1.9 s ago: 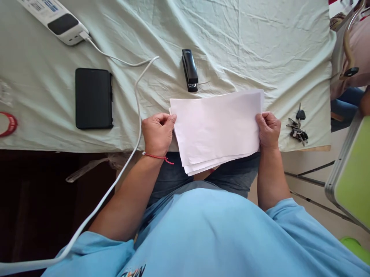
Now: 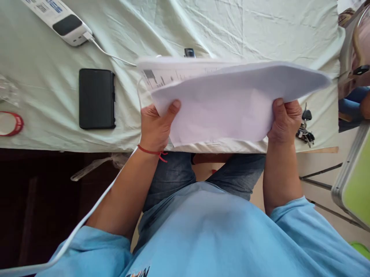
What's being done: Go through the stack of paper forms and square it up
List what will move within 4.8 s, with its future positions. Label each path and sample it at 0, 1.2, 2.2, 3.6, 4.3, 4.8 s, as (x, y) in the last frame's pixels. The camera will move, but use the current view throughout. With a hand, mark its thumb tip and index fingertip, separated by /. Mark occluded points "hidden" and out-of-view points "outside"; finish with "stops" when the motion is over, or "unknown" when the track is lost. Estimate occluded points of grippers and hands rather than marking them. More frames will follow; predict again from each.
stack of white paper forms: (224, 104) (222, 124) (228, 115) (221, 129) (222, 129) (224, 123)
left hand: (181, 96)/(177, 101) (180, 104)/(182, 109) (179, 98)/(191, 77) (172, 109)/(171, 110) (172, 109)/(170, 109) (177, 113)/(172, 112)
right hand: (282, 97)/(268, 95) (256, 111)/(254, 116) (264, 95)/(262, 106) (261, 113)/(259, 118) (262, 114)/(261, 118) (264, 113)/(263, 118)

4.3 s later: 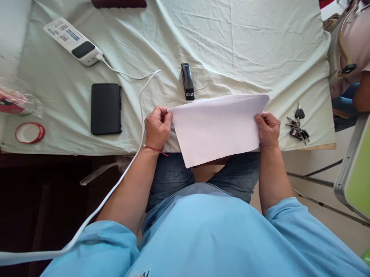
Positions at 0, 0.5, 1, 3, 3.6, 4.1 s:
stack of white paper forms: (219, 131) (220, 125) (222, 123) (223, 111) (221, 108) (220, 109)
left hand: (171, 114)/(170, 114) (176, 117)/(172, 117) (183, 127)/(181, 125) (188, 130)/(181, 128) (185, 121)/(178, 125) (181, 117)/(171, 129)
right hand: (255, 115)/(256, 119) (257, 113)/(258, 118) (260, 112)/(260, 117) (263, 111)/(265, 122) stops

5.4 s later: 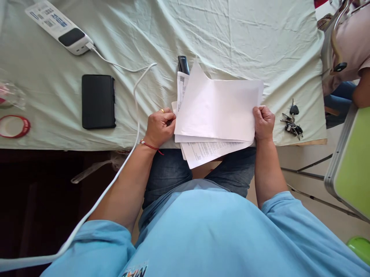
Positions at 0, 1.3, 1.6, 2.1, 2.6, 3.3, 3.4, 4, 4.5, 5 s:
stack of white paper forms: (217, 115) (221, 114) (222, 118) (219, 117) (217, 124) (218, 114) (219, 110) (206, 89) (216, 105) (222, 93)
left hand: (177, 122)/(171, 128) (188, 99)/(185, 100) (199, 111)/(195, 102) (185, 109)/(182, 119) (181, 136)/(177, 147) unknown

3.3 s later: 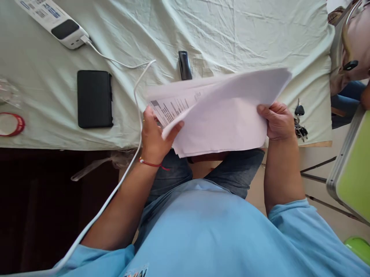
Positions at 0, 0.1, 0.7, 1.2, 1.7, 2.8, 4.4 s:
stack of white paper forms: (220, 114) (221, 110) (207, 88) (218, 105) (224, 92) (215, 125) (224, 113)
right hand: (257, 108)/(255, 105) (261, 101)/(257, 100) (247, 104)/(252, 103) (245, 106)/(247, 102) (249, 98)/(246, 104) (244, 117)/(243, 121) (255, 106)/(255, 112)

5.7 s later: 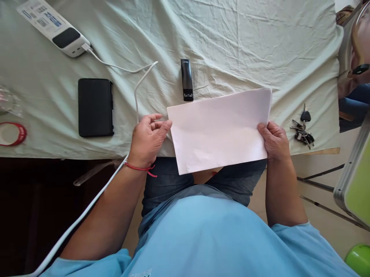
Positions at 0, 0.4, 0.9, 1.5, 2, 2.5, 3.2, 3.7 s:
stack of white paper forms: (220, 131) (216, 127) (214, 128) (217, 123) (217, 122) stops
left hand: (171, 121)/(162, 116) (174, 125)/(168, 129) (179, 128)/(176, 123) (181, 132)/(179, 130) (183, 134)/(180, 133) (183, 130)/(177, 135) (181, 127)/(170, 138) (178, 127)/(174, 130)
right hand: (258, 124)/(255, 125) (255, 121)/(254, 125) (252, 118)/(253, 126) (256, 116)/(258, 128) (256, 115)/(260, 128) (257, 115)/(262, 128) (257, 115)/(262, 128) (251, 121)/(254, 121)

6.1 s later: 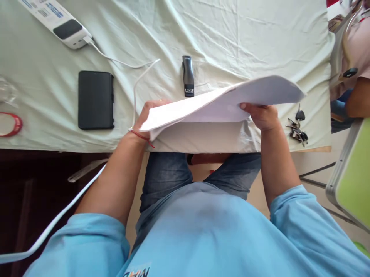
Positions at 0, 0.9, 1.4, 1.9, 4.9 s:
stack of white paper forms: (219, 105) (220, 123) (224, 119) (224, 118) (218, 123)
left hand: (183, 109)/(168, 115) (179, 99)/(175, 95) (179, 92)/(180, 87) (176, 98)/(187, 81) unknown
right hand: (240, 103)/(246, 92) (247, 113)/(248, 117) (253, 105)/(252, 108) (254, 105)/(252, 107) (249, 112)/(248, 116)

